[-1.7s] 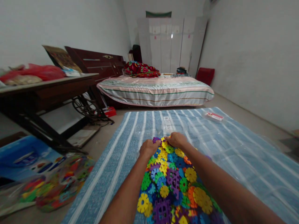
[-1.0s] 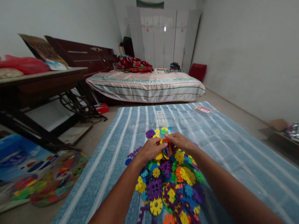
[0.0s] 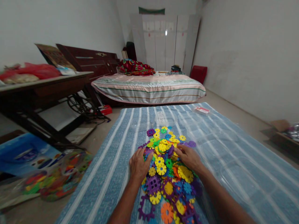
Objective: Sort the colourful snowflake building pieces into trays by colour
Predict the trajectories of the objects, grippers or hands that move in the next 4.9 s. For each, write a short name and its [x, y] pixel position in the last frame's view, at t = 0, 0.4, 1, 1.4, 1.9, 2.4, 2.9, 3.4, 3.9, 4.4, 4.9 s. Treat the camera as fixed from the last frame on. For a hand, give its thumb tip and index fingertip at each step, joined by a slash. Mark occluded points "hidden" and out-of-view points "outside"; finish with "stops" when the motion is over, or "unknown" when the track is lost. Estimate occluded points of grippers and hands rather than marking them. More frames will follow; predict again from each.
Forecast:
pile of colourful snowflake building pieces: [167, 173] [166, 170] [166, 176] [167, 174] [164, 175] [163, 171] [161, 170] [163, 170] [160, 171] [158, 170] [160, 167]
left hand: [151, 153]/[147, 150] [163, 143]/[161, 145] [162, 154]/[163, 151] [174, 153]/[173, 146] [167, 164]/[168, 166] [158, 219]/[160, 202] [178, 197]/[175, 182] [163, 150]/[161, 148] unknown
right hand: [174, 149]/[177, 154] [157, 167]/[161, 166] [194, 206]/[190, 181] [184, 193]/[180, 174] [177, 162]/[172, 156] [168, 184]/[159, 183] [190, 176]/[183, 171] [186, 203]/[182, 178] [173, 173]/[174, 157] [173, 162]/[172, 149] [181, 151]/[182, 146]

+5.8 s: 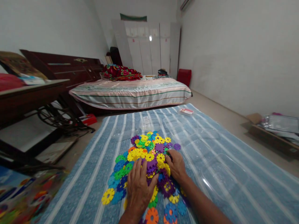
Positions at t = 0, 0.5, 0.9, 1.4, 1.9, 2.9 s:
left hand: [154, 174]/[147, 161] [158, 214]/[157, 192] [155, 188]/[154, 177] [190, 215]/[185, 194] [183, 199]/[178, 189] [168, 188]/[170, 182]

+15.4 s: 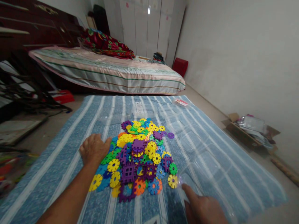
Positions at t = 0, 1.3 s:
right hand: [191, 200]/[181, 186] [176, 155]/[175, 147]

